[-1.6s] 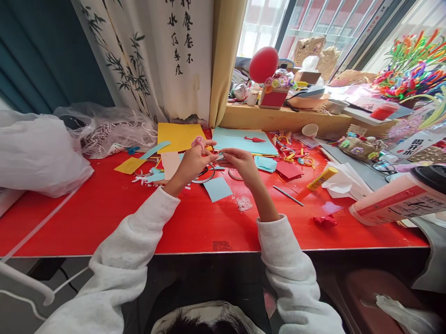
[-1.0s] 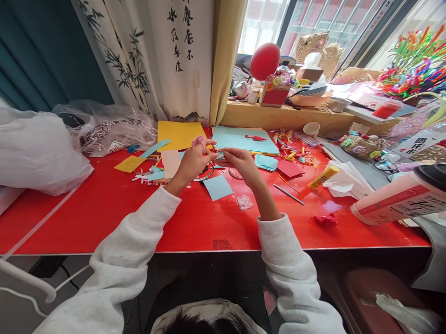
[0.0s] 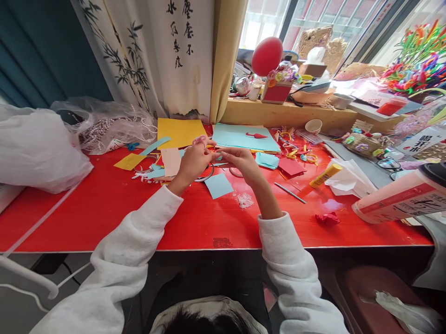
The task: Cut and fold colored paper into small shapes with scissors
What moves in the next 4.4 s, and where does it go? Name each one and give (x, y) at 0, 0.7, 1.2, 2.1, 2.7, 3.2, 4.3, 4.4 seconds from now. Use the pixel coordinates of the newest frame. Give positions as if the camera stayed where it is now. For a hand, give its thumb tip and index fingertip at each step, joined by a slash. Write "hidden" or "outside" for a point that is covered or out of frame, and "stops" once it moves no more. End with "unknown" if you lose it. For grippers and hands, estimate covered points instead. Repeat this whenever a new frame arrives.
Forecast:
thin white tape roll: (202, 170) (200, 172) (200, 175) (199, 179) (202, 179) (207, 180) (215, 181) (215, 181)
small folded blue paper: (219, 156) (216, 157) (222, 154) (221, 153) (224, 150) (230, 147) (235, 145) (235, 145)
left hand: (218, 153)/(216, 147) (218, 154)/(217, 156) (224, 150)/(217, 163) (226, 165)/(221, 162) (227, 162)/(222, 168) (229, 167)/(225, 161) (228, 155)/(220, 165) (229, 156)/(220, 166)
right hand: (220, 152)/(214, 152) (219, 154)/(215, 154) (226, 150)/(222, 150) (229, 146)/(221, 146) (232, 139)/(223, 140) (223, 146)/(220, 145) (232, 138)/(230, 139) (232, 138)/(230, 140)

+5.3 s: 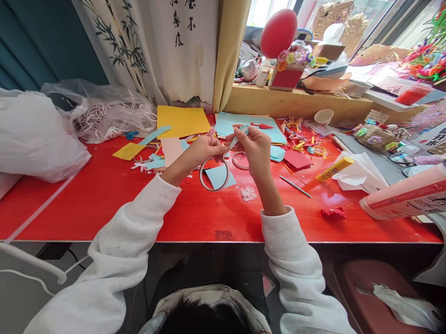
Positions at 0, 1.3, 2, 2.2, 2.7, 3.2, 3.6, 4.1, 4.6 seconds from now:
thin white tape roll: (214, 173) (216, 170) (221, 171) (221, 168) (220, 151) (216, 139) (213, 126) (208, 115) (203, 116)
small folded blue paper: (238, 135) (234, 136) (233, 134) (233, 133) (234, 131) (217, 147) (214, 147) (210, 139) (204, 138)
left hand: (232, 148)/(220, 157) (238, 150)/(228, 153) (235, 153)/(227, 154) (232, 151)/(229, 150) (209, 122)/(213, 140) (218, 133)/(217, 136) (217, 134)/(216, 129) (211, 128)/(210, 112) (206, 128)/(204, 111)
right hand: (235, 126)/(232, 128) (230, 132)/(228, 135) (227, 131)/(236, 146) (226, 132)/(237, 148) (230, 131)/(228, 127) (212, 151)/(208, 141) (223, 141)/(216, 138) (213, 159)/(205, 157) (211, 168)/(210, 168)

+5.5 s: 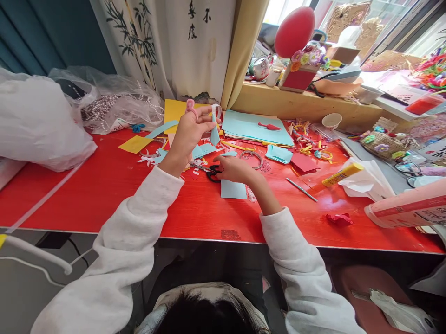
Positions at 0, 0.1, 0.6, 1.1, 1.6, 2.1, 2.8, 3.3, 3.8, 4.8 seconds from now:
black-handled scissors: (208, 172) (207, 173) (210, 169) (210, 148) (222, 144) (221, 148) (230, 145) stops
thin white tape roll: (217, 115) (216, 116) (214, 113) (197, 98) (202, 108) (202, 111) (212, 131) (216, 143) (214, 147) (202, 142)
small folded blue paper: (215, 135) (214, 136) (213, 134) (199, 120) (199, 124) (200, 127) (211, 127) hidden hidden hidden
left hand: (215, 124)/(216, 109) (214, 124)/(216, 109) (213, 123)/(214, 108) (199, 107)/(195, 91) (205, 109)/(198, 96) (205, 102)/(201, 99) (219, 129)/(221, 127) (219, 131)/(219, 137) (217, 129)/(217, 133) (210, 117)/(207, 122)
right hand: (216, 177)/(215, 167) (214, 179)/(214, 175) (220, 176)/(210, 169) (221, 161)/(211, 147) (219, 157)/(213, 144) (215, 150)/(216, 156) (239, 149)/(235, 134) (237, 151)/(229, 136) (236, 151)/(229, 138) (236, 153)/(232, 139)

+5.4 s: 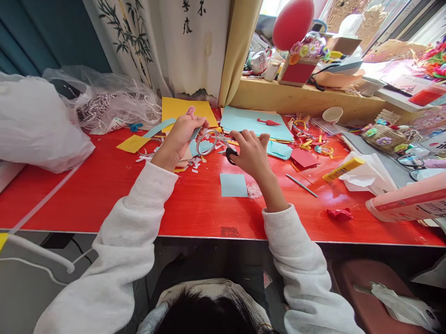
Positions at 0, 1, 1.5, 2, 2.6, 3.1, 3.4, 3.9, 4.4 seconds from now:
black-handled scissors: (226, 142) (244, 134) (234, 142) stops
thin white tape roll: (205, 141) (214, 125) (223, 126) (228, 124) (227, 122) (225, 122) (224, 122) (226, 124) (228, 123)
small folded blue paper: (194, 135) (212, 136) (219, 141) (222, 144) stops
left hand: (207, 122)/(206, 125) (216, 130)/(221, 107) (222, 136)/(224, 110) (223, 138)/(222, 105) (227, 141)/(228, 99) (225, 141)/(228, 98) (226, 142)/(227, 100) (228, 143)/(228, 96) (228, 146)/(233, 99)
right hand: (235, 150)/(231, 136) (235, 132)/(236, 142) (229, 141)/(232, 156) (229, 140)/(236, 158) (227, 141)/(236, 158) (228, 144)/(237, 158) (229, 142)/(232, 156) (232, 141)/(230, 156) (230, 143)/(223, 147)

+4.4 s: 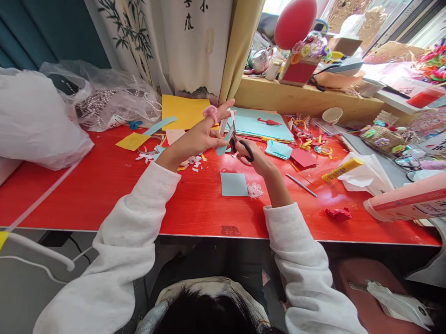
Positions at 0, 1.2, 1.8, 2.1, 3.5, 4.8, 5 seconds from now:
black-handled scissors: (236, 140) (247, 131) (272, 123) (280, 122) (258, 144) (232, 162) (229, 163)
thin white tape roll: (231, 122) (237, 128) (245, 140) (249, 138) (298, 177) stops
small folded blue paper: (223, 146) (225, 150) (227, 159) (226, 157) (222, 150) (209, 156) (207, 155)
left hand: (229, 145)/(235, 98) (231, 147)/(242, 104) (233, 152)/(249, 114) (232, 152)/(246, 116) (232, 144)/(229, 142) (218, 150)/(210, 148) unknown
right hand: (231, 142)/(224, 146) (234, 132)/(237, 125) (256, 124)/(257, 121) (259, 126)/(265, 120) (246, 143)/(245, 142) (239, 160)/(215, 174) (239, 162)/(213, 176)

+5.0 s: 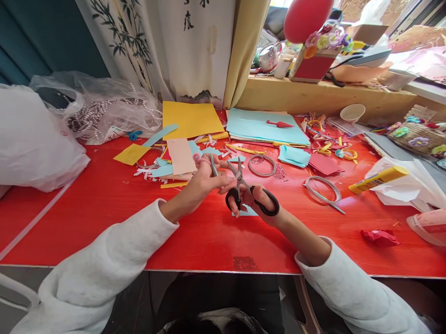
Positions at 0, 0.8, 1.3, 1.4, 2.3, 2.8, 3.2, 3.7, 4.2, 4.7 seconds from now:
black-handled scissors: (241, 183) (252, 175) (252, 174) (253, 174) (245, 179) (242, 179) (240, 184) (239, 187) stops
small folded blue paper: (213, 171) (208, 164) (208, 165) (207, 163) (215, 164) (221, 164) (224, 173) (229, 181) stops
right hand: (255, 184)/(222, 198) (267, 164)/(228, 181) (265, 164)/(230, 182) (264, 164)/(230, 182) (243, 176)/(229, 187) (234, 181)/(237, 196) (230, 186)/(230, 195) (228, 192)/(235, 203) stops

